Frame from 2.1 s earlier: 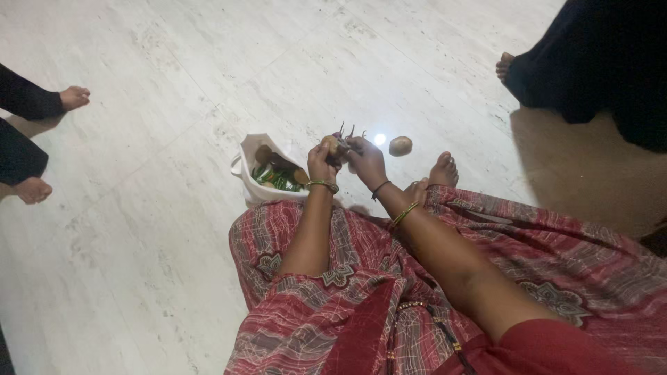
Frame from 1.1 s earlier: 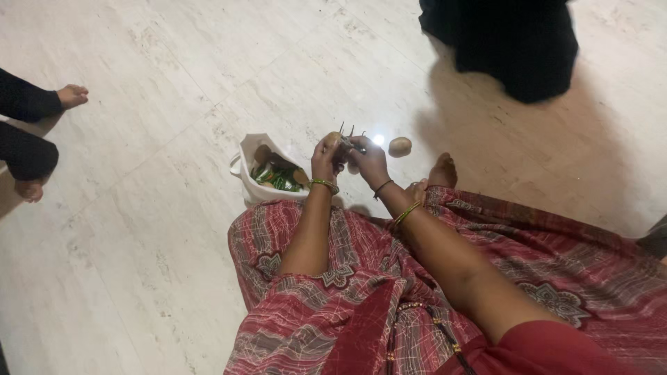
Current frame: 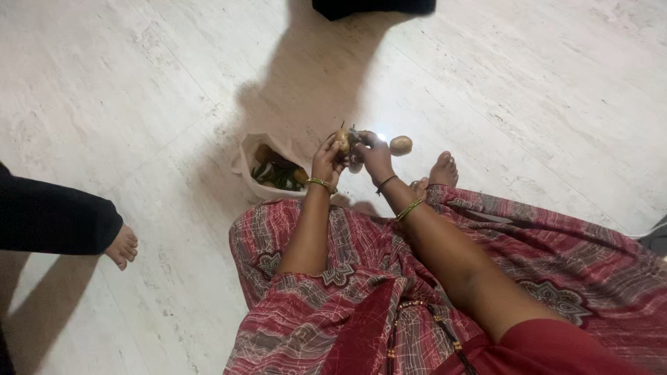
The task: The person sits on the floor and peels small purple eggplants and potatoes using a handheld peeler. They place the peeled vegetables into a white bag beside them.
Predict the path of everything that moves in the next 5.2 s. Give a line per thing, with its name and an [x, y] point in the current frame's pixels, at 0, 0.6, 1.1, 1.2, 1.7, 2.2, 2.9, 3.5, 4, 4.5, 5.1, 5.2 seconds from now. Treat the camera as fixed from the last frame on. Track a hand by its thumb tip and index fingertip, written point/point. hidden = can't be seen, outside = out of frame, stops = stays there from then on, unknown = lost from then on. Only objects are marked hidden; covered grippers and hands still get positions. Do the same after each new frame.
brown potato: [342, 141] [336, 141] [354, 148] [346, 147] [352, 148] [334, 144] [336, 143] [338, 145] [351, 149] [345, 149] stops
left hand: [337, 142]/[340, 133] [337, 143]/[342, 138] [357, 151]/[354, 138] [351, 151]/[345, 140] [350, 151]/[350, 144] [339, 145]/[337, 140] [341, 145]/[334, 140] [337, 146]/[333, 139] [346, 149]/[343, 139] [340, 146]/[343, 139] [337, 142]/[335, 131] [341, 144]/[340, 135]

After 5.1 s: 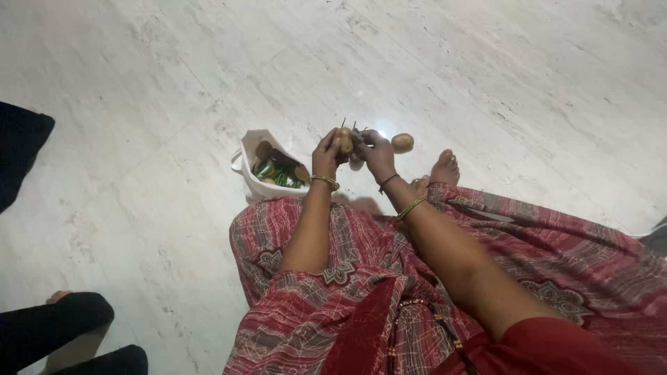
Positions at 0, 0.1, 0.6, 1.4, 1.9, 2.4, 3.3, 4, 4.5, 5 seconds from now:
brown potato: [344, 141] [346, 143] [354, 151] [353, 150] [347, 140] [329, 140] [332, 142] [346, 140] [339, 140] [348, 146]
small metal peeler: [356, 138] [357, 138] [362, 133] [362, 132] [360, 136] [344, 145] [346, 140] [361, 133] [348, 136] [358, 131]
left hand: [339, 139]/[337, 128] [342, 141]/[341, 131] [356, 152]/[356, 141] [355, 150]/[354, 142] [349, 146]/[342, 132] [334, 140]/[329, 137] [339, 142]/[323, 133] [343, 140]/[337, 130] [327, 138]/[331, 131] [346, 144]/[345, 134]

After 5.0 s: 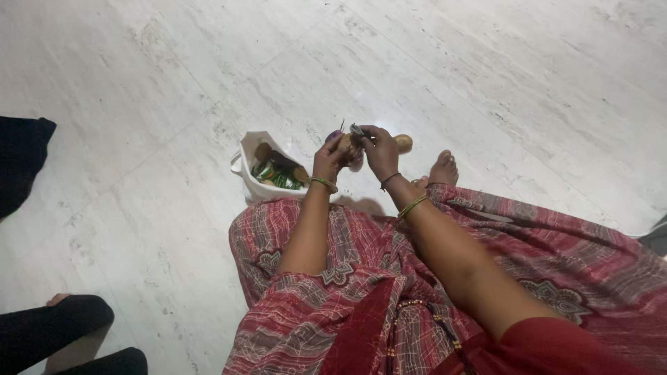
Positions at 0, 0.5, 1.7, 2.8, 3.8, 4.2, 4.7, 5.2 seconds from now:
brown potato: [348, 146] [340, 143] [351, 143] [334, 139] [340, 140] [351, 143] [337, 139] [334, 138]
small metal peeler: [357, 131] [351, 136] [362, 132] [346, 140] [349, 136] [362, 128] [350, 136] [347, 138]
right hand: [364, 138]/[362, 128] [359, 143]/[357, 134] [365, 139]/[363, 129] [353, 146]/[350, 136] [357, 143]/[355, 132] [365, 134]/[364, 126] [358, 143]/[355, 132] [355, 143]/[354, 132]

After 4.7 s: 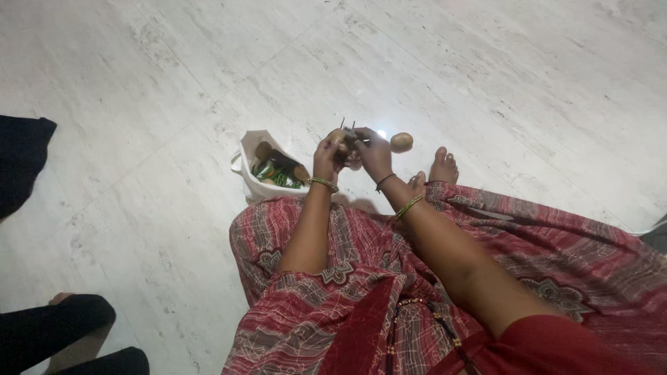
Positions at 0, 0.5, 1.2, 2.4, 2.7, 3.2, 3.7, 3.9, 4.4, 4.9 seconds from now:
brown potato: [337, 139] [334, 138] [348, 144] [334, 138] [344, 141] [341, 141] [331, 136] [326, 134] [351, 152] [329, 140]
small metal peeler: [350, 135] [347, 138] [357, 130] [344, 137] [355, 128] [351, 132] [339, 136] [335, 141] [354, 133] [331, 146]
left hand: [336, 140]/[339, 133] [337, 138]/[333, 134] [347, 142]/[349, 136] [335, 132]/[336, 126] [345, 138]/[348, 133] [337, 132]/[345, 129] [330, 128]/[331, 131] [322, 125]/[326, 125] [350, 137]/[354, 143] [315, 131]/[329, 136]
right hand: [358, 142]/[355, 131] [355, 142]/[354, 131] [363, 136]/[361, 126] [347, 141]/[349, 132] [355, 134]/[357, 127] [356, 137]/[354, 125] [346, 143]/[343, 133] [342, 148]/[341, 136] [359, 139]/[358, 129] [339, 152]/[337, 141]

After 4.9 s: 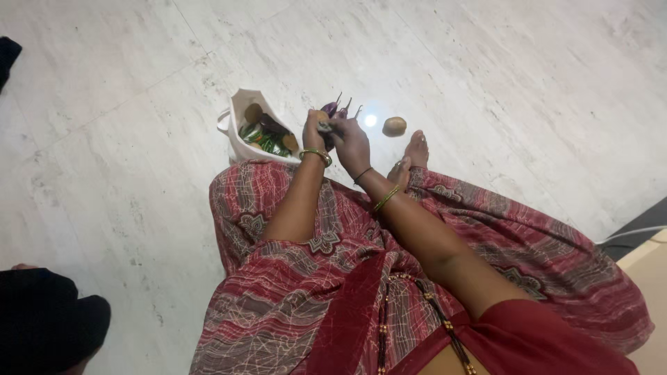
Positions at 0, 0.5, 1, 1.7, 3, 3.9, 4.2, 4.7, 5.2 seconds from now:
brown potato: [322, 120] [342, 122] [326, 119] [319, 116] [326, 116] [318, 111] [332, 118] [322, 113] [341, 123]
small metal peeler: [325, 127] [351, 108] [337, 121] [331, 124] [338, 118] [330, 120] [346, 113] [334, 120] [355, 110]
left hand: [309, 108]/[322, 116] [352, 109]/[350, 117] [320, 105]/[327, 114] [314, 107]/[318, 114] [323, 108]/[331, 116] [315, 103]/[316, 106] [323, 109]/[332, 118] [311, 108]/[317, 107] [331, 114]/[342, 122]
right hand: [333, 134]/[332, 123] [357, 116]/[356, 106] [343, 130]/[341, 115] [335, 130]/[334, 118] [342, 126]/[342, 115] [336, 129]/[335, 119] [348, 121]/[349, 109] [337, 129]/[336, 120] [356, 115]/[356, 108]

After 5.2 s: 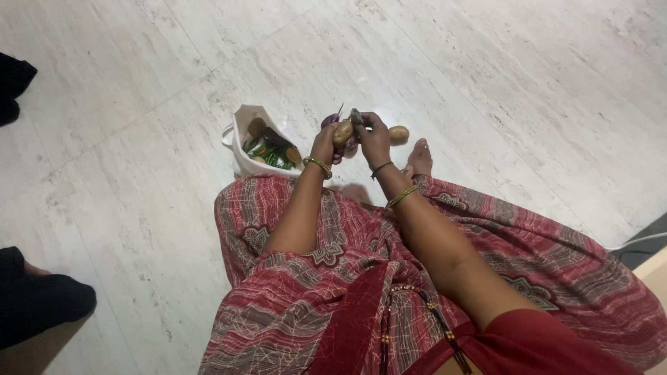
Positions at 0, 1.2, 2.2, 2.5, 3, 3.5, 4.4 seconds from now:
brown potato: [343, 132] [338, 132] [327, 126] [329, 126] [334, 129] stops
small metal peeler: [356, 119] [348, 123] [338, 130] [341, 131] [343, 126] [349, 125] [349, 126]
left hand: [333, 123]/[344, 132] [337, 116]/[341, 136] [325, 114]/[326, 114] [322, 119]/[328, 117] [327, 118]/[328, 123] [329, 119]/[338, 123] [339, 122]/[339, 119]
right hand: [357, 124]/[357, 118] [353, 130]/[351, 122] [344, 137]/[343, 127] [346, 135]/[346, 127] [346, 133]/[348, 122] stops

